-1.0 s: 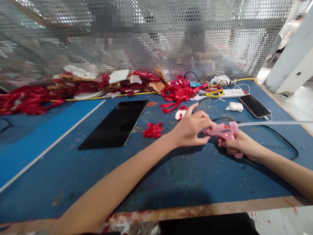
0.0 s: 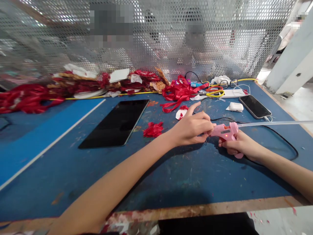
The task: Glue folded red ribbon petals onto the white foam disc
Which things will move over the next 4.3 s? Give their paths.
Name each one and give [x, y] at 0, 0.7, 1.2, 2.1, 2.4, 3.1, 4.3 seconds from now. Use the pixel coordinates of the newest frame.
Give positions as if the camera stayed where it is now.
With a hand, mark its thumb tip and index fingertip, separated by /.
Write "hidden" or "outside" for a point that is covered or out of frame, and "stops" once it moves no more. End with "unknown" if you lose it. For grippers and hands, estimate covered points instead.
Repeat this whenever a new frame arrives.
left hand: [207, 131]/[209, 134] [198, 110]/[200, 108] [202, 111]/[195, 100] [205, 119]/[202, 111] [209, 122]/[205, 119] [202, 111]/[208, 109] [207, 133]/[213, 131]

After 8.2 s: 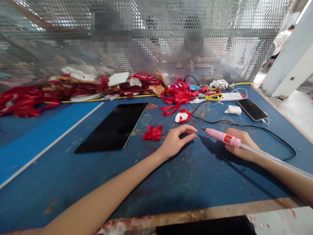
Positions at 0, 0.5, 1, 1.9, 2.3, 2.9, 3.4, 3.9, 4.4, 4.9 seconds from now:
pink hot glue gun: [225, 138] [224, 145] [223, 145] [220, 159] [219, 157] [219, 156] [219, 160] [219, 160] [219, 159] [219, 157]
left hand: [196, 135]/[196, 133] [193, 137]/[196, 140] [194, 139]/[201, 139] [206, 151]/[211, 156] [205, 148]/[210, 148] [206, 151]/[211, 154] [212, 156]/[213, 152] [211, 155]/[214, 152] [209, 153]/[212, 153] [210, 155]/[211, 151]
right hand: [226, 142]/[228, 145] [225, 146]/[222, 147] [223, 147]/[223, 148] [219, 150]/[218, 151] [218, 150]/[218, 151] [219, 151]/[219, 151] [218, 151]/[220, 153] stops

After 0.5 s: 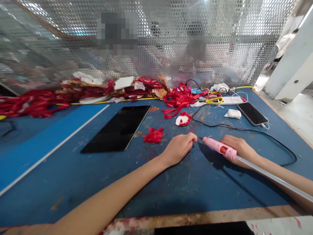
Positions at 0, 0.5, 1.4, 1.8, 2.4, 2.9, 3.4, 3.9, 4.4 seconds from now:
pink hot glue gun: [222, 149] [221, 149] [218, 163] [217, 161] [218, 160] [217, 164] [218, 164] [217, 162] [218, 161]
left hand: [192, 141]/[195, 143] [192, 142]/[200, 143] [204, 155]/[209, 160] [203, 152]/[207, 152] [204, 155]/[209, 158] [210, 160]/[210, 156] [209, 159]/[211, 157] [206, 157]/[209, 157] [207, 159]/[208, 155]
right hand: [223, 151]/[220, 151] [221, 151]/[221, 152] [217, 154]/[217, 155] [216, 154]/[217, 154] [217, 155]/[218, 155] [217, 155]/[218, 157] stops

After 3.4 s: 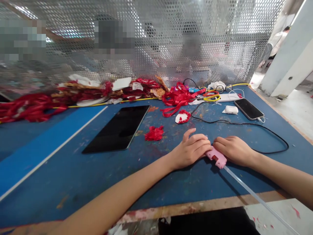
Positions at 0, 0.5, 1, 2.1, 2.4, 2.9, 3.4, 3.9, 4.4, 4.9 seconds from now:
pink hot glue gun: [217, 157] [217, 156] [217, 154] [226, 125] [225, 128] [220, 137] [220, 133] [220, 133] [220, 133] [223, 129]
left hand: [208, 151]/[211, 149] [206, 150]/[209, 150] [207, 151]/[208, 148] [203, 148]/[206, 148] [202, 144]/[205, 145] [204, 143]/[207, 132] [200, 138]/[206, 133] [199, 137]/[201, 136] [203, 138]/[205, 133] [212, 151]/[212, 128]
right hand: [216, 149]/[218, 151] [216, 148]/[218, 151] [217, 149]/[218, 151] [219, 136]/[222, 133] [219, 141]/[220, 138] [212, 150]/[215, 147] [215, 145]/[219, 145] [214, 141]/[217, 147] [213, 141]/[216, 146] [219, 135]/[220, 138]

